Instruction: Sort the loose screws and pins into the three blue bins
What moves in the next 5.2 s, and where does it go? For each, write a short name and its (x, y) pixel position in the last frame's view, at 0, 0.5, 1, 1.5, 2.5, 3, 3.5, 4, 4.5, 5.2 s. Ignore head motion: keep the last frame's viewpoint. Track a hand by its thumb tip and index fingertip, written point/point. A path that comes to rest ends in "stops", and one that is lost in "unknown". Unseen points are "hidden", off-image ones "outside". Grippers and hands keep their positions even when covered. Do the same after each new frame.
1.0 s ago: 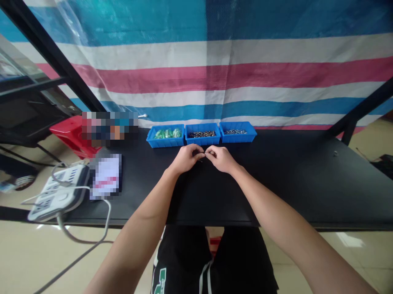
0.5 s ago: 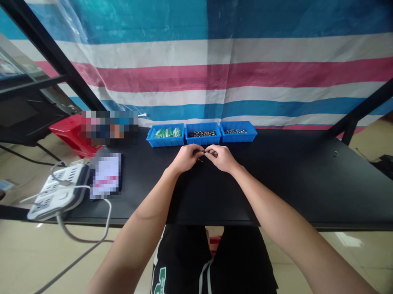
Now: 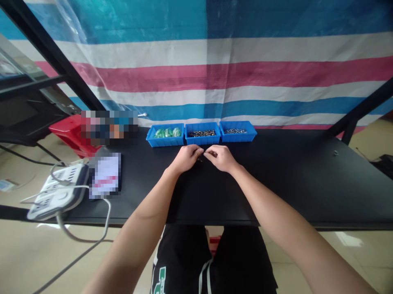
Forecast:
small metal screw: (201, 161) (201, 161) (201, 161) (201, 161) (199, 159) (199, 153) (194, 143) (197, 145) stops
left hand: (203, 150)/(202, 155) (204, 150)/(201, 156) (202, 148)/(201, 149) (199, 149)/(197, 144) (201, 159)/(200, 158) (201, 153)/(200, 152) (194, 144)/(197, 142) (195, 147)/(199, 143) (195, 151)/(197, 149) (199, 150)/(195, 142)
right hand: (205, 154)/(207, 158) (206, 152)/(206, 156) (205, 152)/(199, 145) (206, 151)/(204, 136) (207, 149)/(211, 132) (207, 150)/(211, 132) (206, 152)/(207, 134) (201, 156)/(197, 141) (202, 157)/(197, 144) (202, 157)/(196, 145)

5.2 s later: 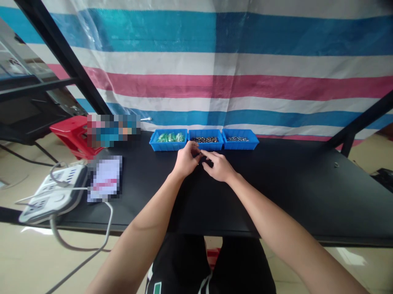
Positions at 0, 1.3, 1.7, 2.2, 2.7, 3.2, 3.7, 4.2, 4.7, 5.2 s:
small metal pin: hidden hidden hidden (204, 165) (201, 163) (203, 155) (203, 155) (203, 154) (201, 151) (200, 150)
left hand: (202, 156)/(199, 148) (202, 159)/(200, 155) (206, 164)/(205, 161) (204, 166)/(205, 162) (198, 165)/(203, 163) (201, 157)/(204, 157) (200, 157)/(204, 156) (200, 156)/(204, 157) (201, 153)/(200, 151) (201, 152)/(196, 149)
right hand: (204, 163)/(199, 151) (210, 157)/(207, 141) (212, 158)/(213, 139) (212, 156)/(216, 138) unknown

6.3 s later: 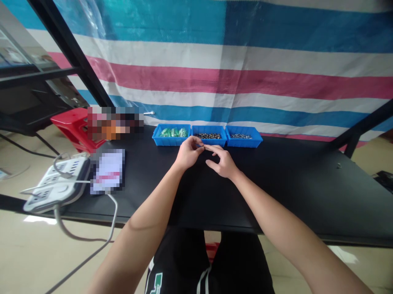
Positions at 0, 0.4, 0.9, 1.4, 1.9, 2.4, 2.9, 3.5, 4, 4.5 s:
blue plastic bin: (172, 135) (172, 135) (172, 135) (172, 135) (172, 135) (172, 135) (172, 135) (171, 137) (174, 153) (196, 158)
bunch of small green bags: (174, 132) (174, 132) (174, 132) (174, 132) (174, 132) (174, 132) (174, 132) (172, 134) (175, 153) (197, 157)
left hand: (204, 148)/(200, 144) (199, 146)/(195, 140) (195, 146)/(195, 143) (199, 152)/(198, 139) (202, 156)/(201, 139) (196, 151)/(196, 142) (184, 152)/(173, 133) (180, 146)/(173, 140) (183, 170)/(170, 161) (186, 144)/(179, 147)
right hand: (207, 161)/(202, 145) (213, 155)/(212, 137) (216, 152)/(221, 129) (223, 151)/(226, 137) (217, 158)/(215, 142) (217, 161)/(215, 153) (219, 162)/(216, 156) (218, 161)/(215, 158) (215, 158)/(213, 155) (215, 155)/(216, 154)

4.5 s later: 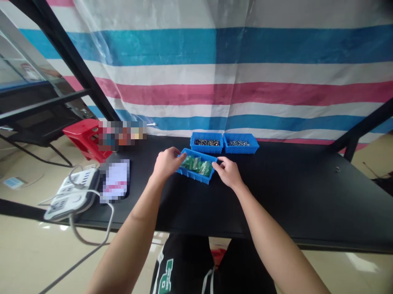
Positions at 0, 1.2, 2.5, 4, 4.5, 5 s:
blue plastic bin: (196, 166) (207, 161) (210, 156) (208, 154) (206, 147) (166, 126)
bunch of small green bags: (197, 166) (205, 163) (205, 172) (200, 181) stops
left hand: (186, 154)/(180, 156) (191, 167)/(186, 162) (193, 167)/(191, 165) (187, 162)/(182, 161) (187, 153)/(178, 157) (162, 143)/(161, 144)
right hand: (214, 163)/(215, 162) (221, 160)/(228, 166) (220, 166)/(227, 162) (216, 184)/(223, 158) (217, 171)/(222, 156) (218, 165)/(222, 152)

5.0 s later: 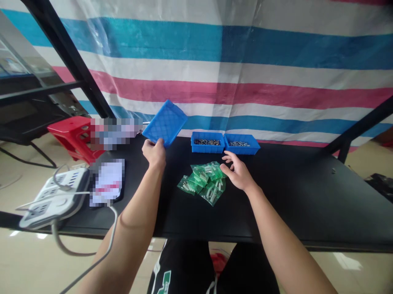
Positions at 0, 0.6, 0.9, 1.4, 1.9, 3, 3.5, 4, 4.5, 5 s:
blue plastic bin: (165, 124) (171, 143) (171, 141) stops
blue bin of dark metal screws: (208, 142) (208, 142) (208, 142) (208, 142) (208, 142) (208, 142) (212, 144) (211, 153) (213, 149) (218, 147)
left hand: (161, 141)/(160, 143) (160, 145)/(156, 146) (163, 144)/(150, 144) (177, 143)/(174, 136) (183, 147)/(178, 141) (204, 157)/(204, 147) (198, 155)/(202, 147) (199, 157)/(203, 155) (198, 154)/(202, 154) (201, 153)/(204, 152)
right hand: (220, 165)/(223, 152) (220, 165)/(222, 152) (220, 165)/(222, 152) (219, 166)/(221, 154) (218, 166)/(220, 155) (233, 152)/(234, 146) (233, 155)/(234, 150) (224, 154)/(227, 165) (224, 153)/(227, 156) (231, 150)/(228, 144)

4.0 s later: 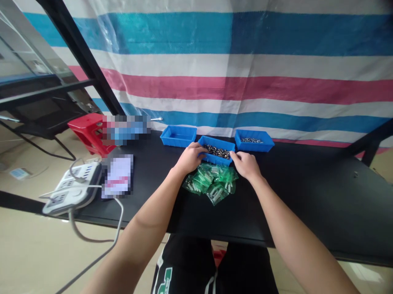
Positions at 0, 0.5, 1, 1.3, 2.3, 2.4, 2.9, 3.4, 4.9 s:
blue bin of dark metal screws: (216, 151) (218, 148) (222, 145) (225, 145) (238, 139) (237, 140) (236, 140) (227, 145) (222, 154)
bunch of small green bags: (211, 181) (211, 181) (211, 181) (211, 181) (216, 180) (213, 177) (205, 172) (195, 172) (187, 175)
left hand: (205, 154)/(209, 153) (204, 152)/(208, 152) (206, 151)/(210, 150) (206, 147)/(208, 142) (225, 191)/(227, 166) (220, 184)/(221, 163) (234, 191)/(239, 174) (215, 173)/(214, 161) (210, 168)/(205, 159)
right hand: (231, 152)/(234, 163) (231, 151)/(234, 155) (238, 148)/(235, 142) (238, 152)/(240, 144) (246, 149)/(254, 141) (244, 150)/(254, 142) (243, 149)/(253, 140) (233, 155)/(245, 145) (226, 170)/(234, 145)

